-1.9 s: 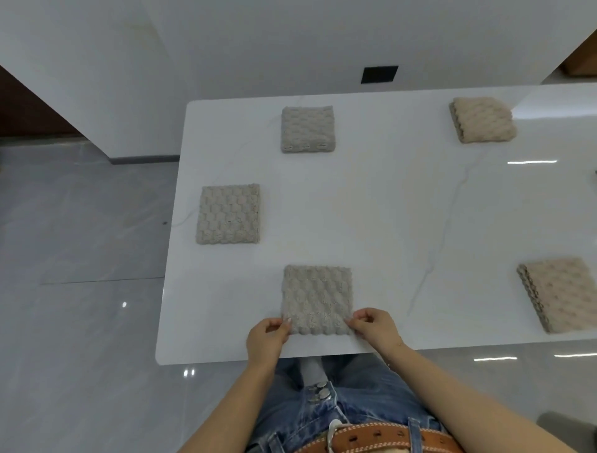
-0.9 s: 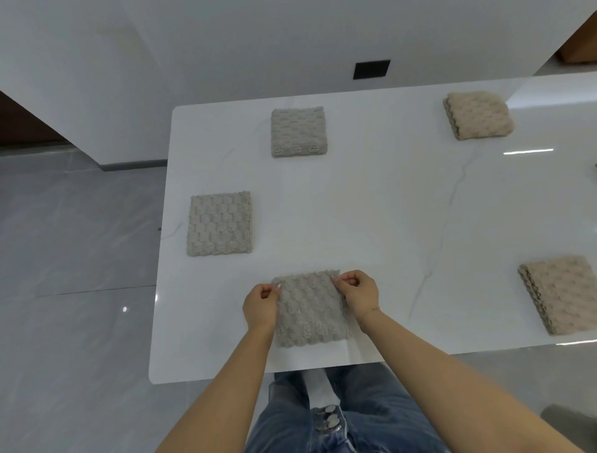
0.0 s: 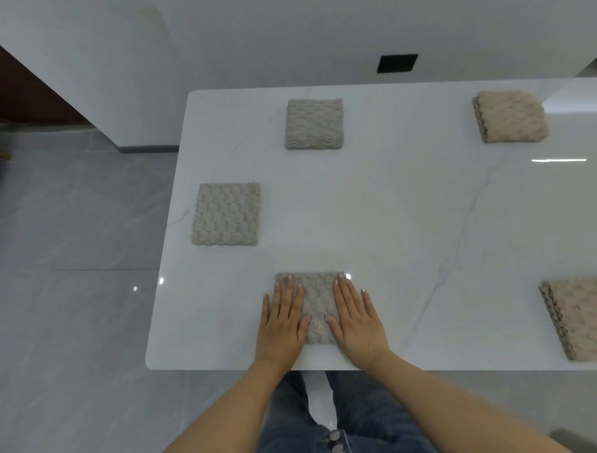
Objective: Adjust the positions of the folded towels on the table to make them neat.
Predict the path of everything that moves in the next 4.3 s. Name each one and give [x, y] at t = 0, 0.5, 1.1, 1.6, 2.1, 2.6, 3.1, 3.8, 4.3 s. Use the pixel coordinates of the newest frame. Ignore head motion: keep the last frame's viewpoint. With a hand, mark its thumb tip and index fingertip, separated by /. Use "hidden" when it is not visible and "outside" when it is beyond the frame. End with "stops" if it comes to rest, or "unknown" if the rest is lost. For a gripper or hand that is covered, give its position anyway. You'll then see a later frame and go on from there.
gray folded towel: [227, 214] [227, 214] [227, 214] [227, 214] [227, 214] [227, 214] [226, 218] [235, 192] [228, 187]
left hand: [303, 312]/[295, 285] [285, 307]/[279, 272] [146, 313]/[148, 272] [129, 264]/[136, 228] [103, 217]/[127, 193] [164, 195]/[195, 185] [224, 208]/[244, 211] [246, 172]/[235, 191] [240, 175]/[247, 188]
right hand: [332, 311]/[342, 289] [333, 311]/[335, 276] [177, 322]/[203, 280] [163, 273]/[204, 245] [108, 247]/[160, 240] [184, 236]/[217, 239] [231, 237]/[233, 241] [218, 188]/[223, 190] [192, 196]/[210, 185]

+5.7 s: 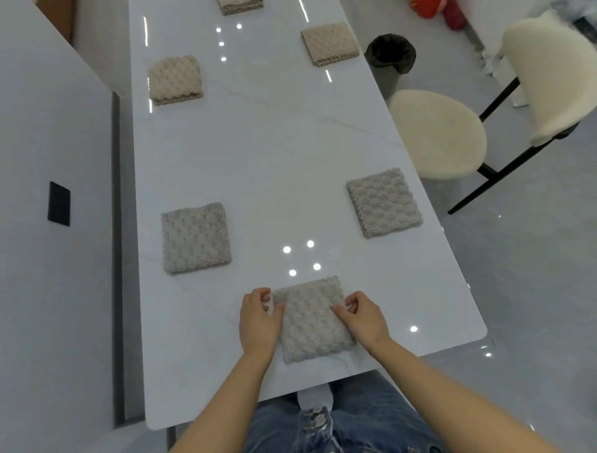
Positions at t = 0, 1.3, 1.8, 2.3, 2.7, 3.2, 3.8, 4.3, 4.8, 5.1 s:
left hand: [281, 299]/[273, 291] [286, 295]/[281, 300] [310, 308]/[312, 286] [330, 316]/[326, 286] [292, 334]/[276, 328] [280, 321]/[268, 319] [268, 298]/[267, 299] [240, 327]/[237, 293] [207, 327]/[208, 290] [172, 319]/[187, 285]
right hand: [332, 304]/[343, 306] [333, 291]/[338, 291] [335, 275]/[338, 283] [353, 332]/[352, 335] [343, 329]/[348, 330] [341, 318]/[347, 317] [330, 298]/[332, 293] [287, 340]/[306, 298] [251, 335]/[274, 297] [206, 336]/[245, 305]

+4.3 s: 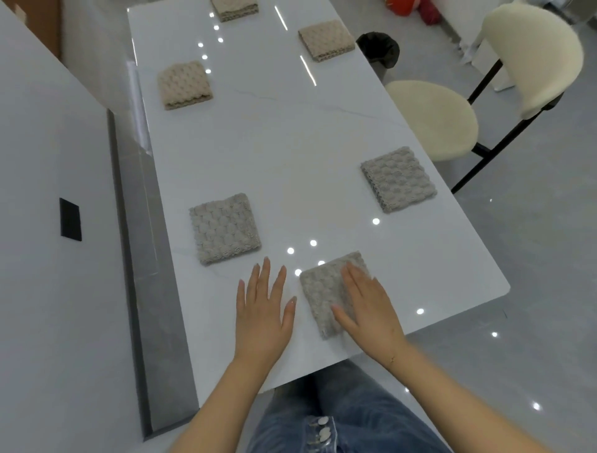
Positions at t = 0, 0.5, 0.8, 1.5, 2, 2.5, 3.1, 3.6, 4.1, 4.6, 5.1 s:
gray folded towel: [225, 229] [225, 229] [225, 229] [225, 229] [225, 229] [225, 229] [222, 233] [212, 223] [211, 204] [209, 204] [214, 235]
left hand: [288, 298]/[280, 268] [256, 302]/[252, 268] [221, 299]/[230, 266] [217, 274]/[237, 249] [205, 209]/[234, 199] [223, 202]/[251, 190] [240, 238]/[255, 233] [203, 208]/[222, 215] [193, 183]/[220, 181] [216, 183]/[228, 191] [224, 209]/[214, 210]
right hand: [335, 304]/[344, 267] [300, 304]/[316, 268] [258, 308]/[289, 278] [240, 309]/[282, 291] [213, 242]/[254, 248] [194, 235]/[238, 250] [221, 262]/[251, 274] [197, 237]/[231, 260] [211, 211]/[227, 213] [213, 209]/[226, 213] [238, 240]/[245, 244]

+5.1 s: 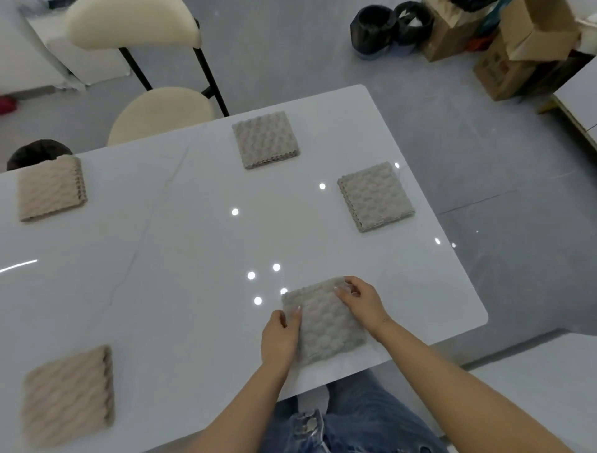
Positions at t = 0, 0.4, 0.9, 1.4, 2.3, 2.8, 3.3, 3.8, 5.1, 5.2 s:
left hand: [297, 306]/[294, 322] [291, 296]/[288, 295] [288, 290]/[284, 293] [321, 312]/[317, 285] [333, 321]/[326, 293] [293, 319]/[301, 310] [294, 320]/[305, 306] [288, 315]/[267, 293] [73, 423]/[62, 377] [59, 422]/[51, 375]
right hand: [335, 286]/[335, 281] [338, 286]/[344, 272] [340, 289]/[347, 275] [340, 288]/[342, 290] [358, 328]/[359, 332] [345, 305]/[347, 293] [344, 310]/[344, 298] [341, 304]/[346, 273] [139, 394]/[163, 335] [128, 395]/[154, 336]

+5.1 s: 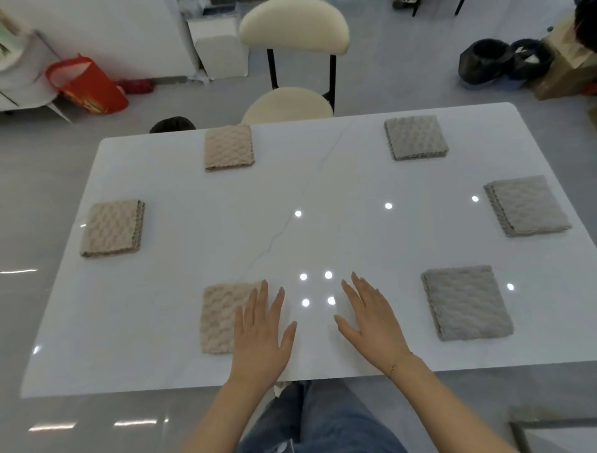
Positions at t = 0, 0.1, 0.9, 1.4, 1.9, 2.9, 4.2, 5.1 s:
beige folded towel: [229, 318] [229, 318] [237, 318] [236, 325] [255, 285] [244, 307] [228, 318] [238, 318]
left hand: [291, 323]/[277, 286] [279, 319]/[267, 283] [199, 293]/[197, 282] [207, 300]/[207, 299] [223, 289]/[229, 254] [210, 301]/[231, 287] [202, 316]/[202, 314] [210, 293]/[207, 279]
right hand: [339, 316]/[345, 277] [330, 314]/[336, 276] [251, 332]/[269, 317] [248, 324]/[254, 326] [255, 293]/[252, 273] [249, 294]/[269, 275] [249, 307]/[241, 284] [261, 289]/[267, 290]

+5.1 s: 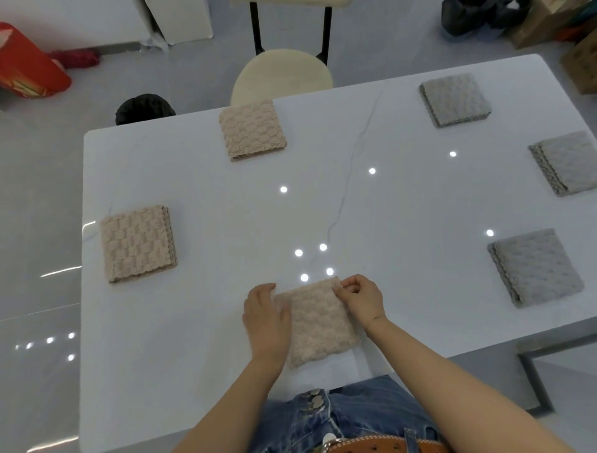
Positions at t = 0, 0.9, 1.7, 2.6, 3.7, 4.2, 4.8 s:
beige folded towel: [316, 321] [315, 317] [309, 327] [304, 330] stops
left hand: [283, 302]/[274, 286] [333, 323]/[326, 292] [286, 334]/[279, 330] [246, 347]/[240, 306] [35, 369]/[45, 319] [48, 333]/[66, 290] [55, 232]/[92, 209]
right hand: [336, 287]/[341, 287] [348, 345]/[355, 349] [337, 328]/[339, 317] [306, 350]/[320, 306] [67, 391]/[119, 346] [52, 363]/[105, 326] [28, 272]/[99, 269]

